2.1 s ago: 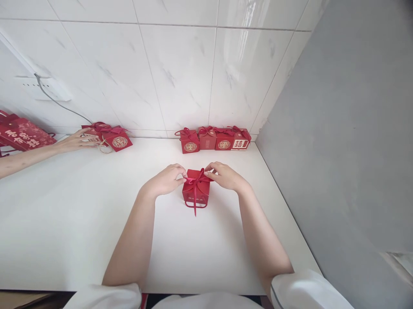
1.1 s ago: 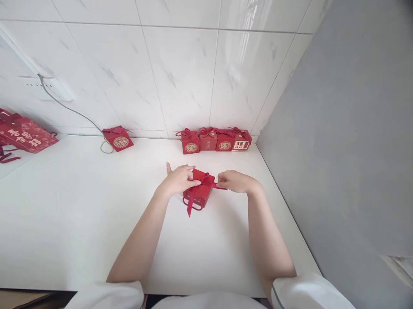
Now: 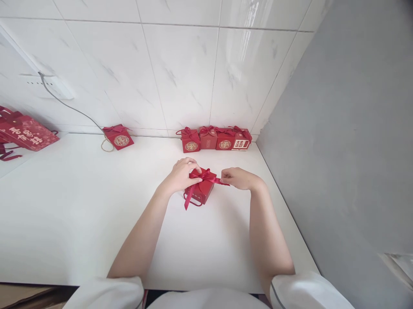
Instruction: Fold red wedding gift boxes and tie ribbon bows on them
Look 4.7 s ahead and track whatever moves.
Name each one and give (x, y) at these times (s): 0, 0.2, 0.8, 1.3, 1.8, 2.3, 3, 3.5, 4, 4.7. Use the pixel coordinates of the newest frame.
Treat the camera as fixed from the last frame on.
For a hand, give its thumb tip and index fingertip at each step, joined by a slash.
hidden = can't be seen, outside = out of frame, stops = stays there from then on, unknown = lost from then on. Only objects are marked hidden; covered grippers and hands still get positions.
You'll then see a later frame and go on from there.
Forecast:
left hand: (203, 179)/(200, 176) (203, 180)/(200, 180) (201, 179)/(200, 179) (200, 178)/(199, 180) (202, 180)/(199, 181) (197, 173)/(196, 174) (201, 181)/(200, 181) (201, 181)/(200, 181) (198, 182)/(196, 180) (197, 179)/(189, 185)
right hand: (222, 180)/(228, 185) (224, 181)/(230, 185) (227, 173)/(228, 178) (203, 195)/(195, 198) (197, 200)/(191, 206) (215, 161)/(211, 167) (206, 169)/(208, 180) (202, 176)/(204, 182) (205, 178)/(205, 182) (203, 182)/(207, 183)

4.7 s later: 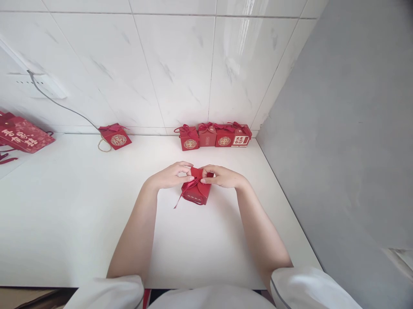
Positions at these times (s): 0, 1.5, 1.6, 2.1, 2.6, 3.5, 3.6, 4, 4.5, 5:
red gift box with ribbon: (196, 187) (193, 192) (193, 193) (194, 192) (192, 191) (186, 189) (186, 190) (188, 192) (194, 208) (202, 239)
left hand: (196, 177)/(189, 183) (191, 183)/(184, 188) (191, 183)/(184, 188) (193, 183)/(187, 180) (175, 178)/(173, 182) (183, 186)/(178, 184) (184, 187)/(179, 186) (181, 184)/(175, 193) (181, 202)/(169, 211) (188, 242)/(178, 243)
right hand: (203, 181)/(207, 182) (201, 177)/(205, 185) (201, 180)/(206, 186) (205, 171)/(210, 175) (218, 190)/(224, 191) (197, 181)/(204, 181) (193, 182)/(202, 184) (193, 173)/(203, 189) (208, 207)/(215, 205) (215, 235)/(221, 238)

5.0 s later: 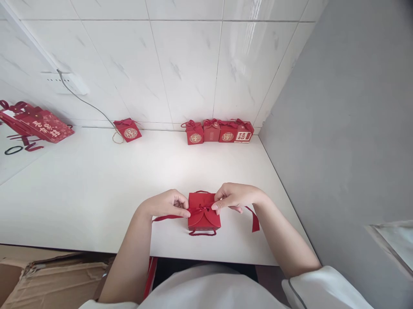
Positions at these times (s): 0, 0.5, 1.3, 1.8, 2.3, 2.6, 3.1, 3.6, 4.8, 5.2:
red gift box with ribbon: (203, 212) (202, 191) (199, 181) (198, 181) (200, 183) (200, 183) (200, 174) (200, 178) (198, 183) (199, 183)
left hand: (191, 213)/(183, 215) (187, 179)/(180, 186) (185, 176)/(178, 183) (190, 179)/(184, 188) (195, 177)/(193, 186) (192, 178)/(189, 188) (188, 176)/(183, 186) (187, 180)/(188, 187) (198, 173)/(200, 175) (200, 174)/(203, 174)
right hand: (214, 207)/(220, 213) (214, 187)/(216, 193) (213, 175)/(220, 180) (212, 172)/(216, 179) (210, 179)/(217, 186) (208, 174)/(214, 183) (213, 166)/(218, 174) (209, 168)/(216, 176) (211, 175)/(209, 181) (204, 173)/(200, 177)

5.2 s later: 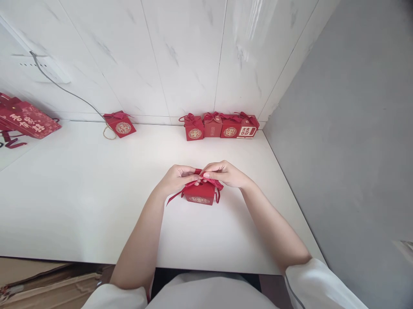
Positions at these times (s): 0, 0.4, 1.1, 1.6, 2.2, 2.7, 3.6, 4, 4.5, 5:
red gift box with ribbon: (199, 188) (198, 189) (198, 186) (199, 186) (197, 186) (196, 184) (203, 192) (205, 180) (198, 184) (196, 185)
left hand: (201, 177)/(204, 177) (199, 177)/(203, 174) (198, 174)/(198, 177) (197, 174)/(198, 175) (199, 177)/(198, 175) (183, 170)/(184, 182) (185, 179)/(182, 191) (190, 194)/(189, 199) (190, 179)/(190, 184) (197, 171)/(198, 174)
right hand: (205, 177)/(200, 181) (206, 173)/(202, 178) (204, 170)/(204, 178) (206, 171)/(205, 179) (205, 175)/(203, 181) (208, 161)/(208, 180) (216, 179)/(214, 184) (211, 167)/(207, 172) (205, 167)/(207, 176) (202, 168)/(203, 176)

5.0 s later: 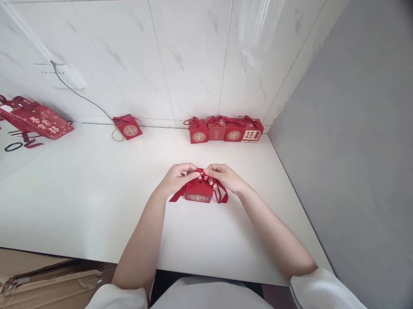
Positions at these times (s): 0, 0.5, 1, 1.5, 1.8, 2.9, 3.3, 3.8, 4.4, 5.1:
left hand: (200, 173)/(201, 176) (200, 174)/(200, 177) (199, 173)/(201, 171) (199, 172)/(196, 166) (201, 173)/(203, 172) (200, 171)/(203, 173) (200, 177)/(203, 175) (197, 173)/(200, 174) stops
right hand: (205, 170)/(206, 178) (207, 171)/(205, 174) (206, 170)/(204, 171) (205, 171)/(206, 164) (203, 173)/(202, 173) (205, 177)/(200, 178) (207, 175)/(205, 174) (208, 173)/(206, 174) (206, 173)/(206, 175) (202, 174)/(200, 172)

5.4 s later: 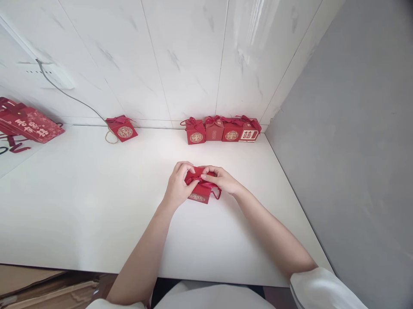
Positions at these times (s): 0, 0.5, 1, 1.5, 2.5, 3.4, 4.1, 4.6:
red gift box with ribbon: (199, 185) (198, 185) (201, 185) (199, 188) (199, 188) (199, 190) (200, 194) (199, 196)
left hand: (195, 179)/(194, 176) (194, 179)/(194, 178) (189, 185)/(185, 191) (189, 180)/(186, 186) (195, 184)/(188, 185) (194, 178)/(197, 188) (197, 183)/(194, 193) (190, 175)/(190, 189)
right hand: (202, 176)/(205, 178) (202, 176)/(203, 179) (210, 173)/(214, 179) (211, 171)/(213, 175) (209, 177)/(207, 179) (206, 178)/(205, 187) (204, 181)/(205, 192) (205, 180)/(205, 191)

